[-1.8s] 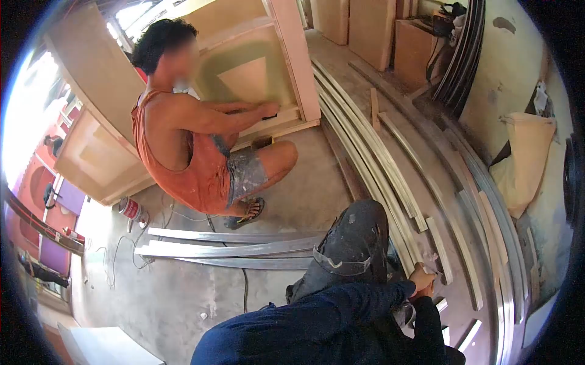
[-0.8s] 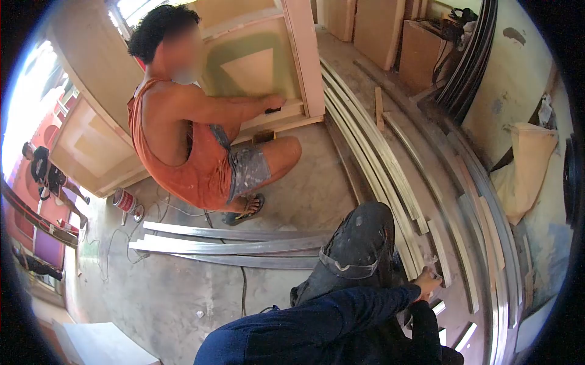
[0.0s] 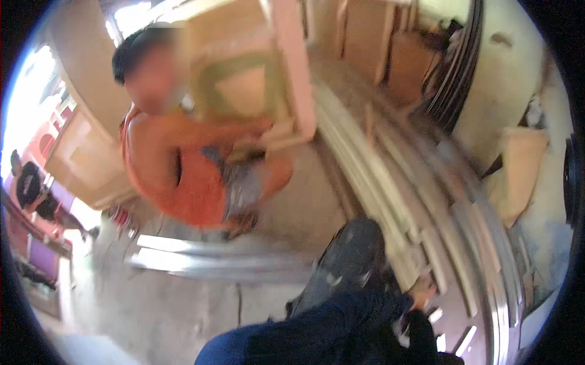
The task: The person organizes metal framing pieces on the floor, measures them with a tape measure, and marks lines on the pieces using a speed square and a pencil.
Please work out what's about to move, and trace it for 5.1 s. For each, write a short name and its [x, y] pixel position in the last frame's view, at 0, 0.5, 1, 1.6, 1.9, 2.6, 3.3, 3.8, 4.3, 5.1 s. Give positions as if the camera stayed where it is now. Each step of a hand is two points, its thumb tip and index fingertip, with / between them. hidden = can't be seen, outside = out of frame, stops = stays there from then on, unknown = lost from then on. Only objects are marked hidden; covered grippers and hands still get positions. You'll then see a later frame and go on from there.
long silver metal stud: [437, 205] [437, 205] [437, 205] [466, 201] [461, 203] [468, 204] [439, 242] [426, 221] [394, 205] [391, 211]
left hand: [430, 291]/[427, 281] [433, 292]/[428, 285] [426, 293]/[417, 283] [428, 294]/[420, 290] [424, 293]/[415, 289] [438, 300]/[431, 296] [437, 287]/[433, 287] [435, 278]/[429, 275] [413, 257]/[407, 262] [410, 261]/[409, 267]
right hand: [419, 280]/[429, 281] [421, 282]/[427, 278] [451, 298]/[461, 288] [458, 293]/[473, 283] [458, 290]/[471, 281] [468, 297]/[476, 287] [433, 325]/[444, 318] [429, 315]/[441, 307] [417, 300]/[427, 291] [418, 309]/[429, 298]

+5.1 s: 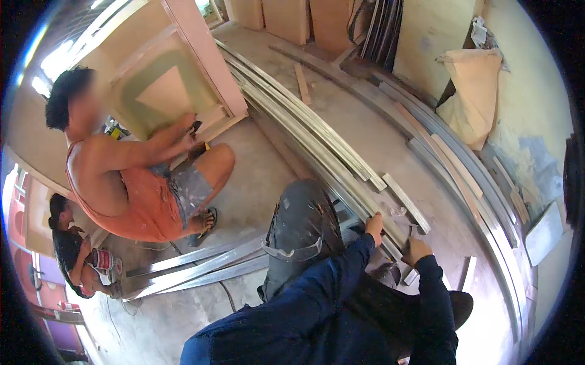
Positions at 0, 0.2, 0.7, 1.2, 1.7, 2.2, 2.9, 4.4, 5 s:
long silver metal stud: [334, 169] [335, 172] [331, 168] [337, 170] [345, 179] [349, 182] [338, 179] stops
long grey metal stud: hidden hidden hidden hidden hidden [470, 162] [470, 162] [441, 128] [443, 130]
left hand: [378, 211]/[380, 217] [387, 214]/[392, 220] [393, 222]/[392, 228] [400, 225]/[402, 233] [399, 228]/[399, 231] [397, 227]/[396, 228] [396, 231]/[387, 214] [393, 224]/[386, 209] [392, 223]/[386, 207]
right hand: [403, 259]/[411, 244] [404, 251]/[410, 238] [400, 243]/[406, 232] [393, 248]/[400, 234] [399, 252]/[401, 241] [401, 276]/[404, 258] [485, 231]/[488, 224] [471, 174]/[474, 166] [476, 175]/[471, 158]

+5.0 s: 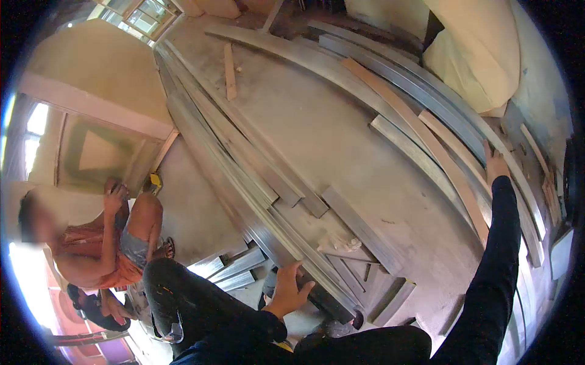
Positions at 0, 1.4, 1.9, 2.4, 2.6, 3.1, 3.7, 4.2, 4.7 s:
long grey metal stud: [430, 96] [430, 177] [308, 308] [189, 288] [192, 272] [198, 253] [216, 228] [211, 239] [208, 237]
left hand: [311, 283]/[301, 262] [304, 295]/[288, 274] [329, 360]/[340, 329] [291, 337]/[297, 312] [284, 329]/[288, 305] [281, 285]/[291, 283] [302, 263]/[312, 255] [294, 274]/[313, 269] [287, 279]/[306, 276]
right hand: [494, 169]/[488, 140] [459, 280]/[481, 253] outside outside outside outside/[370, 364] [330, 337]/[351, 323] [312, 324]/[328, 308] [317, 313]/[327, 301]

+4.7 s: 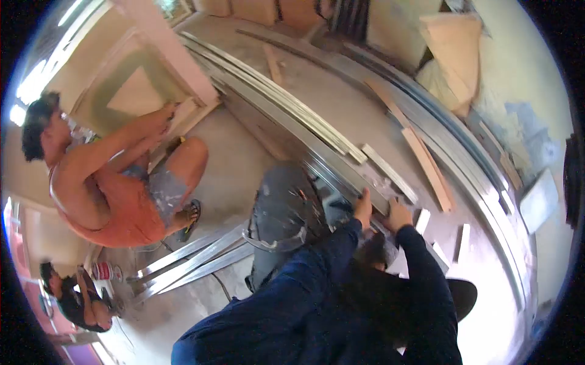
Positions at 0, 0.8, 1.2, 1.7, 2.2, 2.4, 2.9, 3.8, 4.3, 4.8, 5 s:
long grey metal stud: [315, 148] [330, 168] [336, 158] [336, 159] [337, 159] [336, 160] [336, 170] [330, 170] [336, 179] [335, 178] [329, 171]
left hand: [364, 187]/[367, 195] [351, 193]/[353, 200] [371, 192]/[372, 199] [386, 200]/[376, 200] [389, 207]/[379, 207] [389, 207]/[380, 206] [382, 205]/[380, 207] [377, 192]/[377, 194] [376, 193]/[378, 194] [368, 195]/[368, 198] [357, 195]/[357, 198]
right hand: [384, 217]/[391, 202] [396, 207]/[407, 187] [450, 209]/[450, 198] [375, 243]/[375, 238] [373, 235]/[374, 231] [371, 234]/[372, 231] [362, 236]/[363, 235] [356, 240]/[360, 236] [352, 247]/[352, 247] [478, 238]/[476, 229] [448, 293]/[446, 290]

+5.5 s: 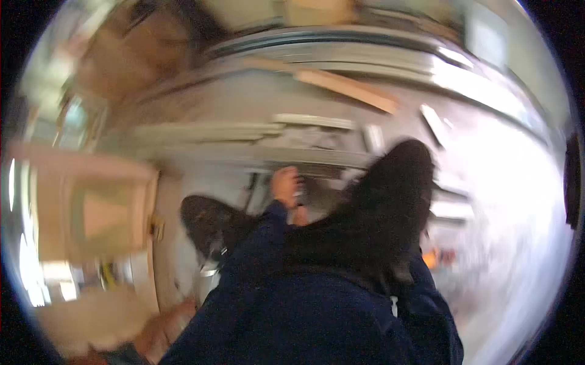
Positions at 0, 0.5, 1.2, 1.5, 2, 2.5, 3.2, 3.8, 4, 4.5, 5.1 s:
long grey metal stud: [256, 155] [266, 155] [271, 149] [261, 153] [261, 153] [261, 153] [261, 153] [255, 151] [261, 152] [265, 155] [269, 155]
tape measure with yellow blade: [448, 217] [470, 213] [317, 151] [397, 148] [393, 154] [402, 158] [383, 160] [360, 165] [363, 167] [387, 162] [419, 166]
left hand: [293, 169]/[297, 169] [329, 149]/[331, 150] [338, 145]/[334, 144] [267, 137]/[274, 139] [291, 152]/[294, 148] [304, 148]/[304, 147] [257, 146]/[263, 141] [260, 148]/[267, 147] [265, 150]/[273, 149] [288, 166]/[285, 163] [284, 150]/[284, 154]
right hand: [412, 214]/[414, 211] [484, 202]/[474, 196] [343, 153]/[339, 137] [406, 143]/[413, 145] [385, 156]/[393, 154] [395, 158]/[404, 159] [388, 158]/[399, 162] [365, 160]/[377, 164] [365, 162]/[378, 168] [381, 163]/[396, 164] [408, 169]/[425, 165]

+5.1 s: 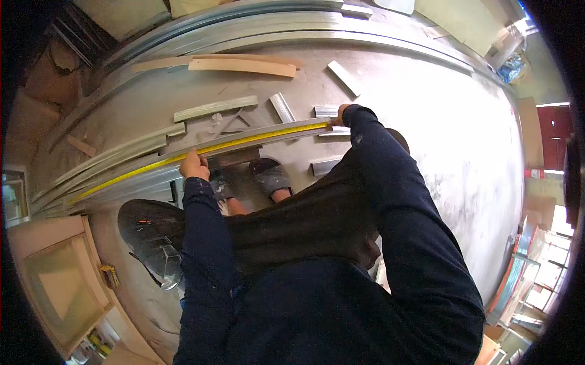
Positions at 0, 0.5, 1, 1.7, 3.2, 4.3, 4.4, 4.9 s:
long grey metal stud: [183, 157] [180, 156] [176, 156] [176, 156] [172, 157] [165, 158] stops
tape measure with yellow blade: [337, 121] [338, 122] [339, 124] [308, 124] [281, 127] [286, 126] stops
left hand: [192, 148]/[192, 152] [194, 147]/[193, 150] [222, 135]/[208, 132] [213, 143]/[213, 141] [258, 131]/[250, 131] stops
right hand: [326, 127]/[344, 119] [328, 126]/[343, 119] [332, 128]/[344, 123] [296, 128]/[310, 123] [279, 120]/[281, 118] [271, 136]/[273, 133] stops

